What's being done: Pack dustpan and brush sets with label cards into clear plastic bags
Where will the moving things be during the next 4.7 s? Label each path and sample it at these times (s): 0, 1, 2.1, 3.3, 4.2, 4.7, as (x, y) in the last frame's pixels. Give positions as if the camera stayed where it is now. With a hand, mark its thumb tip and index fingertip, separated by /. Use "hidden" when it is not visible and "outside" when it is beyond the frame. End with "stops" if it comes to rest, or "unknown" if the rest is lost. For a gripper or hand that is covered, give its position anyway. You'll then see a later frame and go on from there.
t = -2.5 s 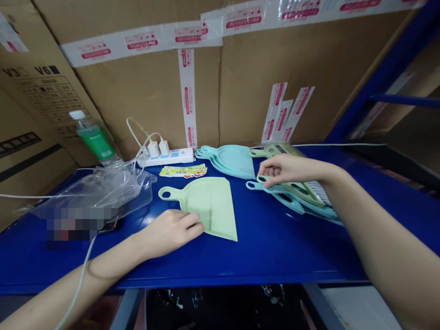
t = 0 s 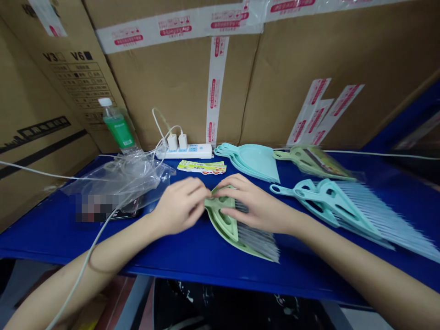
green dustpan: (234, 225) (237, 224) (235, 221) (237, 221) (231, 216) (230, 216)
green brush with grey bristles: (236, 223) (235, 221) (233, 218) (235, 217) (228, 213) (228, 214)
left hand: (204, 198)/(208, 201) (207, 196)/(206, 203) (205, 197)/(210, 201) (207, 198)/(207, 203) (181, 199)/(191, 202) (180, 199)/(191, 202)
right hand: (220, 212)/(209, 202) (221, 230)/(205, 197) (215, 232)/(212, 196) (225, 229)/(214, 199) (234, 174)/(228, 174) (224, 166)/(224, 173)

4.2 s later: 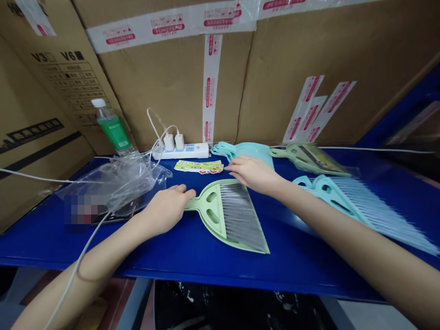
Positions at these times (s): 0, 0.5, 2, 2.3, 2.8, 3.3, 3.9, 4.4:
yellow-green label card: hidden (201, 167) (244, 216) (243, 216) (242, 217) (243, 217) (244, 217) (246, 221)
right hand: (230, 172)/(225, 173) (221, 165)/(221, 172) (242, 224)/(231, 213) (240, 238)/(231, 196) (240, 243)/(227, 195) (242, 239)/(230, 195) (248, 187)/(240, 184) (249, 182)/(243, 189)

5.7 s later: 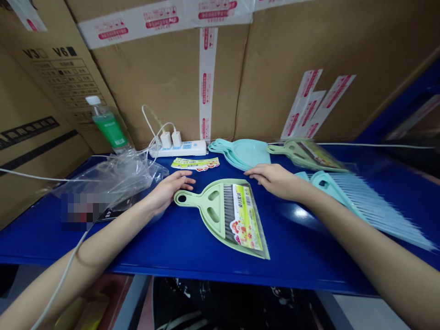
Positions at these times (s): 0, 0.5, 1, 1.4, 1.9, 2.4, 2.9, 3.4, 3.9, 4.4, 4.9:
green dustpan: (228, 215) (228, 215) (228, 215) (228, 215) (228, 215) (228, 215) (228, 215) (228, 215) (236, 217) (240, 212) (231, 192)
green brush with grey bristles: (225, 213) (225, 213) (225, 213) (225, 213) (225, 213) (225, 213) (225, 213) (225, 213) (232, 214) (235, 209) (226, 190)
yellow-green label card: (245, 217) (245, 217) (245, 217) (245, 217) (245, 217) (245, 217) (245, 217) (245, 217) (255, 219) (258, 213) (244, 189)
clear plastic bag: hidden hidden hidden hidden hidden hidden (112, 184) (116, 185) (129, 188) stops
left hand: (186, 180)/(193, 174) (192, 180)/(196, 177) (189, 183)/(194, 181) (138, 174)/(142, 173) (138, 172)/(143, 174) (138, 172)/(143, 174) (139, 172)/(141, 177) (154, 174)/(159, 174) (178, 208)/(192, 201) (198, 210)/(201, 200) (193, 195)/(193, 186)
right hand: (252, 173)/(241, 177) (248, 175)/(238, 178) (245, 178)/(238, 183) (245, 179)/(238, 184) (248, 178)/(238, 184) (246, 178)/(239, 184) (245, 176)/(237, 183) (241, 176)/(237, 184) (242, 177)/(244, 185) (243, 173)/(247, 180) (240, 183)/(236, 156)

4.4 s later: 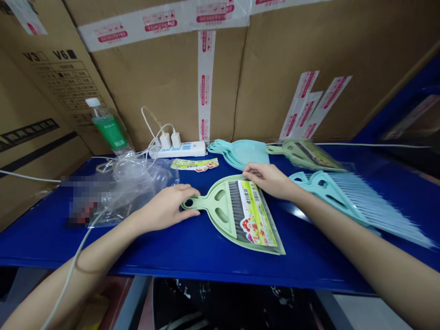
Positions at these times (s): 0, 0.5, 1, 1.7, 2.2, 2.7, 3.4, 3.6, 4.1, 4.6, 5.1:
green dustpan: (239, 212) (230, 192) (234, 176) (238, 168) (237, 175) (240, 180) (231, 193) (229, 192) (230, 193) (226, 197) (224, 199)
green brush with grey bristles: (234, 209) (225, 190) (231, 174) (234, 166) (232, 173) (235, 178) (224, 193) (224, 191) (223, 192) (219, 196) (219, 198)
yellow-green label card: (256, 214) (243, 189) (247, 175) (251, 168) (249, 175) (252, 178) (241, 191) (241, 190) (241, 191) (237, 195) (235, 197)
clear plastic bag: (132, 190) (132, 190) (124, 189) (145, 189) (158, 191) (160, 194) (175, 198) (184, 205) (185, 210) (196, 205) (202, 204)
left hand: (197, 211)/(200, 201) (192, 195)/(193, 186) (182, 188)/(180, 183) (196, 202)/(197, 200) (200, 218)/(208, 205) (197, 206)/(190, 207) (203, 211)/(207, 214) (208, 218)/(217, 217) (153, 195)/(154, 199) (166, 190)/(173, 186) (170, 193)/(174, 193)
right hand: (242, 173)/(246, 180) (238, 184)/(235, 157) (244, 172)/(239, 156) (249, 163)/(246, 148) (245, 170)/(241, 157) (247, 174)/(242, 163) (235, 185)/(233, 172) (236, 185)/(233, 171) (236, 187)/(232, 172) (233, 189)/(229, 175) (230, 193)/(231, 178)

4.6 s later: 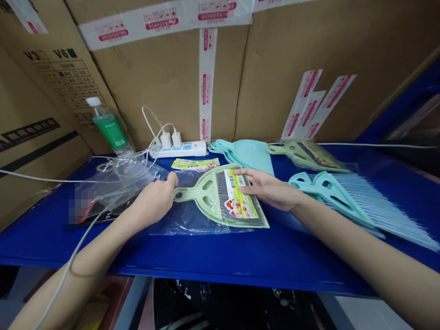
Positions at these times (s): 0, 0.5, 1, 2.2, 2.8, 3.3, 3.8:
green dustpan: (227, 197) (225, 200) (221, 201) (199, 204) (191, 204) (194, 207) (210, 205)
green brush with grey bristles: (221, 196) (220, 199) (216, 200) (196, 202) (188, 199) (189, 201) (208, 198)
yellow-green label card: (239, 195) (236, 198) (234, 200) (214, 204) (202, 206) (203, 211) (213, 217)
clear plastic bag: (197, 205) (203, 204) (204, 205) (202, 207) (195, 209) (198, 216) (215, 219)
left hand: (167, 190)/(173, 187) (171, 193)/(175, 193) (167, 190)/(171, 189) (154, 194)/(169, 189) (150, 187)/(163, 184) (158, 188)/(163, 186) (189, 197)/(194, 191)
right hand: (234, 190)/(231, 176) (232, 193)/(232, 178) (232, 190)/(234, 178) (231, 184)/(223, 170) (235, 182)/(225, 180) (232, 190)/(225, 185) (251, 220)/(227, 182)

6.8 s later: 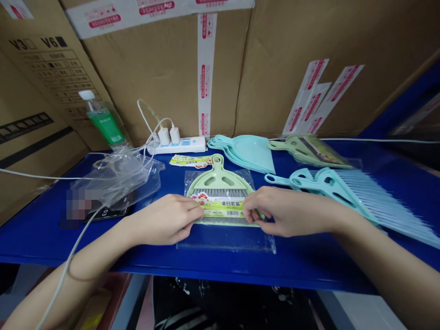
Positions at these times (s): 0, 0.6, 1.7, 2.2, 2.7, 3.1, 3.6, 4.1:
left hand: (193, 221)/(196, 227) (197, 222)/(203, 223) (206, 222)/(200, 223) (209, 219)/(205, 224) (212, 215)/(210, 221) (210, 212)/(206, 220) (194, 223)/(200, 225) (194, 225)/(194, 229)

